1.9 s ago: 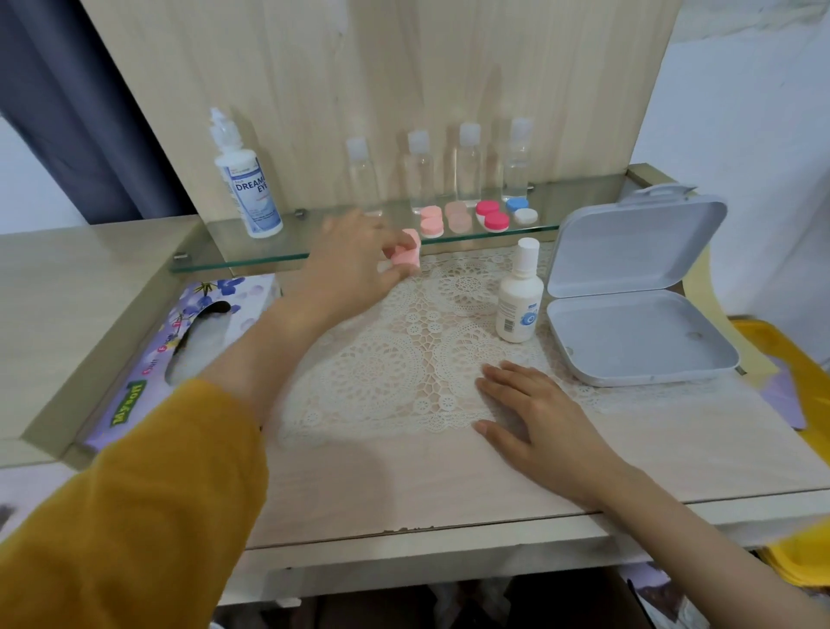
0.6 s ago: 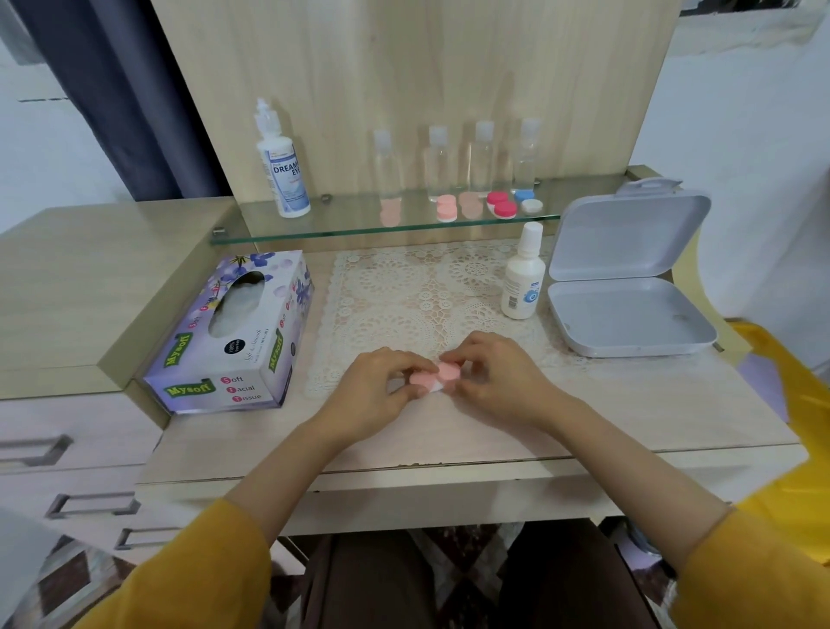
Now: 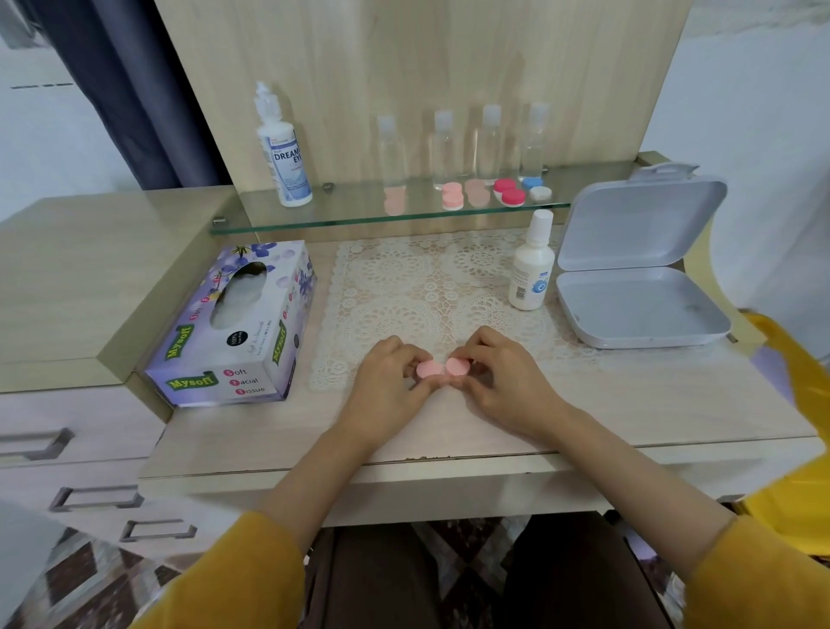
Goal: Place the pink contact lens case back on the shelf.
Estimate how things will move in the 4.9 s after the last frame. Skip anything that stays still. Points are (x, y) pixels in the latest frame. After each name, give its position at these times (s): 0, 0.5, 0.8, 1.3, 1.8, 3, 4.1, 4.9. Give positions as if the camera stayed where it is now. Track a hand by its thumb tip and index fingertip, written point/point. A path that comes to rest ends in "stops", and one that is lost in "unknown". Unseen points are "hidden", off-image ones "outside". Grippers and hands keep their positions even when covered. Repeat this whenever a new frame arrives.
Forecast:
white contact lens case base: (444, 374) (441, 373) (441, 374) (437, 371) (440, 372) (441, 373) (443, 372) (465, 351)
pink lens case cap: (429, 370) (428, 366) (427, 368) (393, 373) (398, 380) stops
pink lens case cap: (456, 367) (456, 363) (455, 364) (454, 364) (455, 366) (457, 367) (484, 371) (488, 378)
left hand: (448, 376)/(432, 361) (440, 376)/(437, 335) (440, 376)/(440, 348) (411, 384)/(401, 358) (438, 378)/(433, 357) (440, 377)/(434, 355) (438, 380)/(437, 356) (436, 381)/(432, 348)
right hand: (447, 376)/(446, 364) (446, 371)/(443, 360) (443, 371)/(442, 361) (446, 373)/(443, 359) (441, 374)/(444, 357) (450, 377)/(446, 362) (471, 374)/(474, 353) (472, 361)/(478, 348)

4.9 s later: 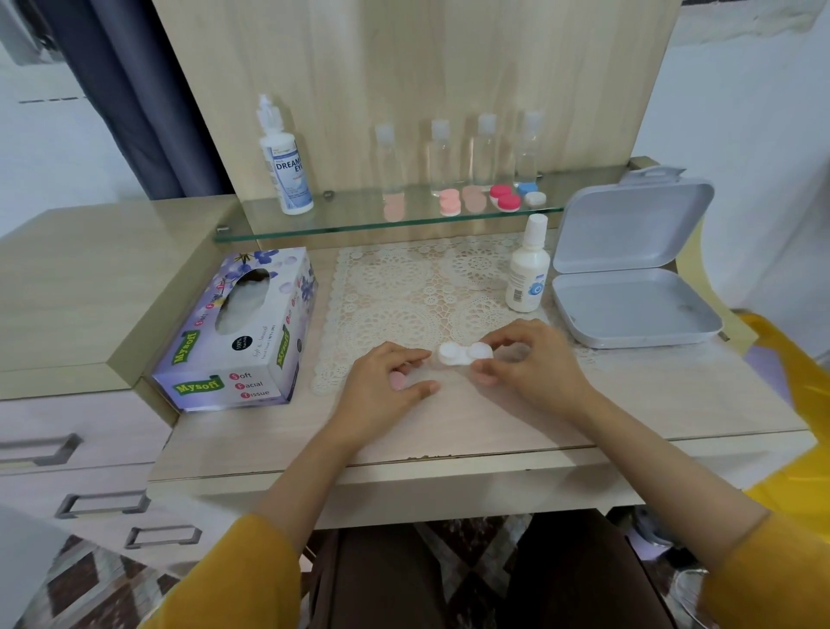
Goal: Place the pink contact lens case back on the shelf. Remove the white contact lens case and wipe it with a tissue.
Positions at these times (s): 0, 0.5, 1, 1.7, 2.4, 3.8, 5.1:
white contact lens case base: (464, 353) (600, 303) (630, 296) (636, 294) (643, 292) (438, 369) (438, 369)
left hand: (437, 382)/(432, 350) (517, 368)/(509, 340) (525, 373)/(519, 343) (523, 374)/(520, 343) (523, 366)/(520, 345) (373, 348)/(371, 321) (238, 299)/(245, 313)
right hand: (472, 361)/(477, 349) (602, 310)/(619, 300) (641, 303)/(637, 286) (653, 310)/(635, 285) (654, 309)/(645, 284) (482, 347)/(475, 332) (482, 354)/(477, 337)

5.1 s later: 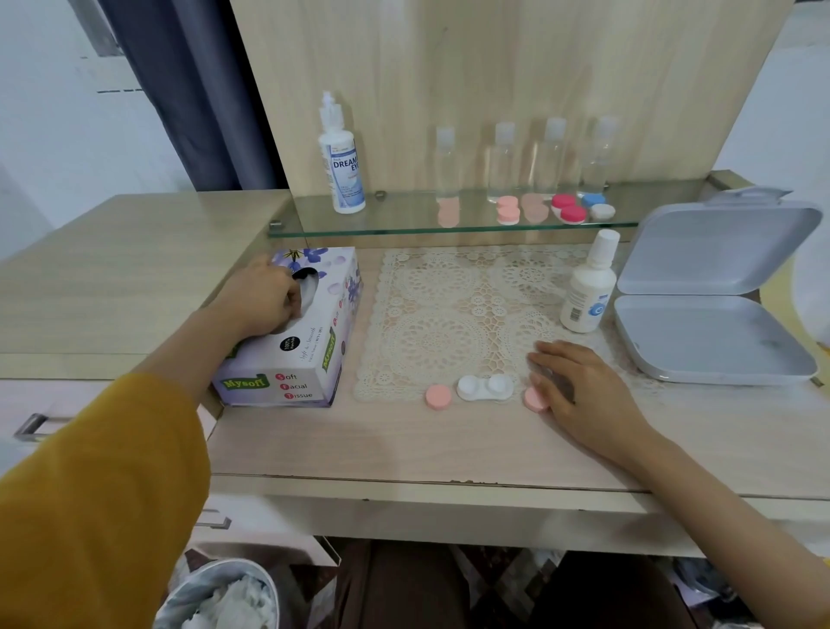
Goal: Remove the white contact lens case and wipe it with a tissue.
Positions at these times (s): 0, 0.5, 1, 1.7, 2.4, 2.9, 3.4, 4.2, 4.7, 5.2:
white tissue: (306, 296) (306, 296) (309, 289) (293, 298) (334, 288) (285, 282) (334, 279) (412, 355) (441, 400) (459, 404)
left hand: (286, 296)/(292, 311) (299, 306)/(311, 282) (294, 301)/(301, 311) (290, 282)/(293, 279) (323, 284)/(308, 267) (286, 260)/(267, 256) (344, 252)/(365, 226) (422, 329)/(431, 319) (462, 374)/(472, 372) (480, 371)/(462, 366)
right hand: (534, 376)/(527, 355) (534, 377)/(527, 356) (532, 374)/(528, 353) (533, 375)/(527, 355) (533, 374)/(527, 354) (533, 374)/(527, 355) (533, 369)/(527, 355) (516, 383)/(519, 352) (496, 387)/(491, 366) (503, 393)/(499, 373)

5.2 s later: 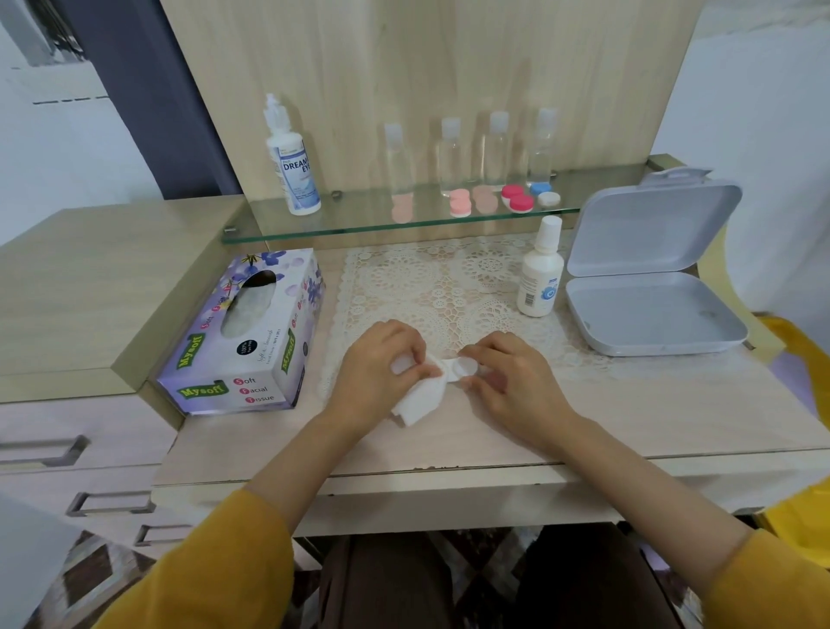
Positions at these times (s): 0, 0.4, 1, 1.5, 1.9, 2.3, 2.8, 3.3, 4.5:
white contact lens case base: (455, 368) (457, 370) (455, 371) (455, 373) (456, 374) (455, 375) (454, 367) (458, 346) (445, 366)
white tissue: (419, 394) (426, 379) (429, 375) (427, 376) (427, 377) (426, 376) (407, 362) (431, 372) (486, 365)
left hand: (438, 361)/(421, 357) (441, 387)/(440, 373) (429, 374)/(434, 372) (425, 372)/(431, 373) (425, 373)/(435, 374) (423, 375)/(433, 375) (417, 358)/(425, 345) (436, 359)/(443, 347) (443, 378)/(443, 350)
right hand: (462, 380)/(458, 361) (465, 376)/(457, 363) (463, 378)/(456, 368) (463, 380)/(454, 368) (464, 383)/(457, 368) (462, 384)/(455, 369) (466, 373)/(458, 360) (459, 352)/(455, 333) (460, 356)/(478, 349)

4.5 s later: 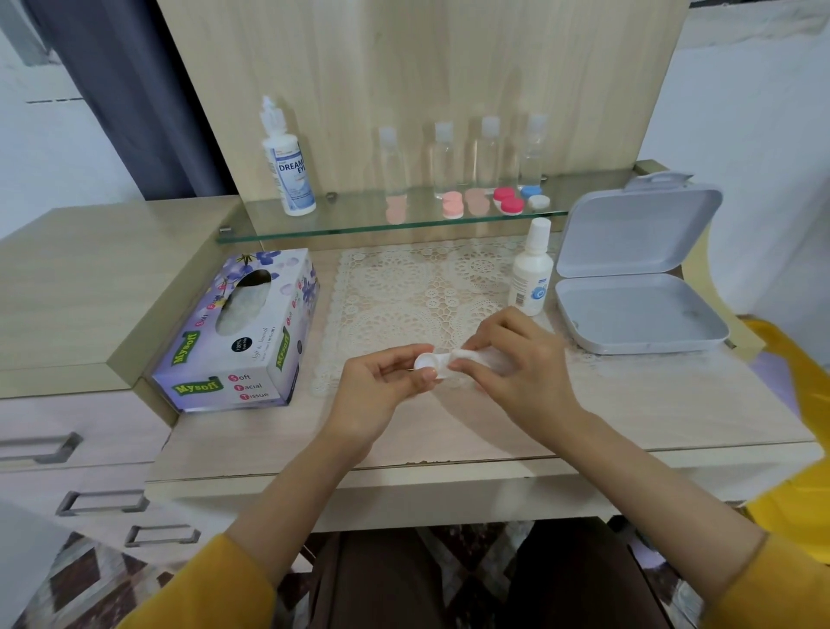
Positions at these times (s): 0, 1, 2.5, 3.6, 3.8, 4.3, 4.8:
white contact lens case base: (437, 363) (432, 369) (439, 373) (423, 344) stops
white tissue: (477, 362) (477, 380) (475, 381) (484, 363) (470, 371) (457, 366) (458, 383)
left hand: (435, 375)/(435, 347) (429, 376)/(429, 356) (439, 390)/(441, 353) (417, 355)/(411, 330) (426, 357)/(422, 336) (430, 349)/(429, 334) (437, 358)/(423, 327)
right hand: (452, 353)/(470, 347) (456, 376)/(456, 356) (450, 380)/(460, 365) (478, 358)/(460, 344) (452, 369)/(456, 362) (437, 368)/(435, 348) (429, 383)/(436, 347)

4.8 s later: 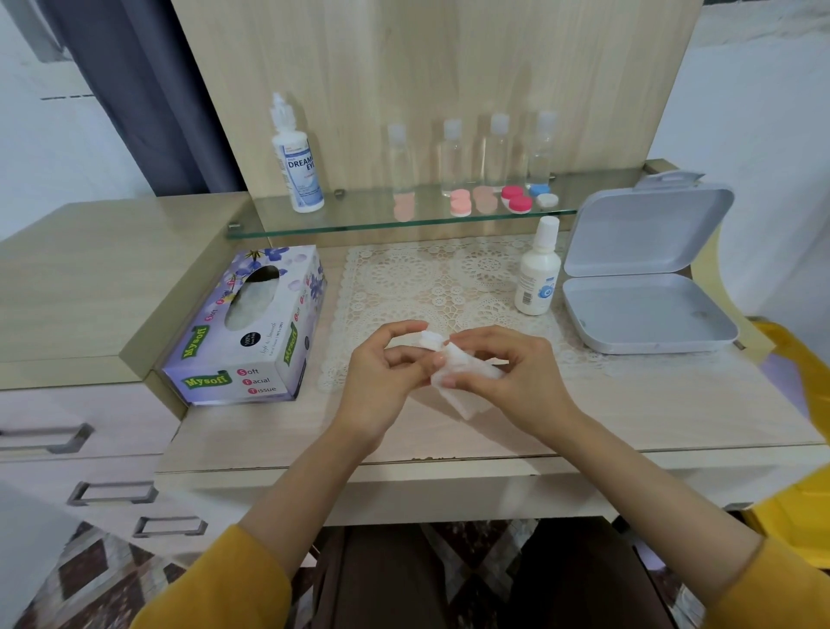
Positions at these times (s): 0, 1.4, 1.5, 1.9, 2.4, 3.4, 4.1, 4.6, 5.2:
white contact lens case base: (432, 341) (473, 355) (472, 355) (468, 352) (466, 352) (439, 345) (438, 351) (442, 350) (456, 349)
white tissue: (464, 380) (440, 390) (434, 391) (433, 394) (445, 390) (488, 368) (474, 373) (474, 375) (490, 372)
left hand: (444, 355)/(430, 324) (447, 355)/(454, 342) (443, 358)/(451, 342) (444, 363)/(446, 343) (452, 364)/(444, 347) (440, 348)/(440, 330) (438, 352)/(441, 339) (444, 353)/(448, 341) (444, 347)/(450, 339)
right hand: (435, 379)/(443, 344) (476, 354)/(472, 348) (475, 354)/(474, 348) (471, 351)/(469, 344) (468, 353)/(464, 349) (477, 355)/(491, 353) (466, 354)/(466, 337) (461, 352)/(478, 347) (480, 360)/(477, 319)

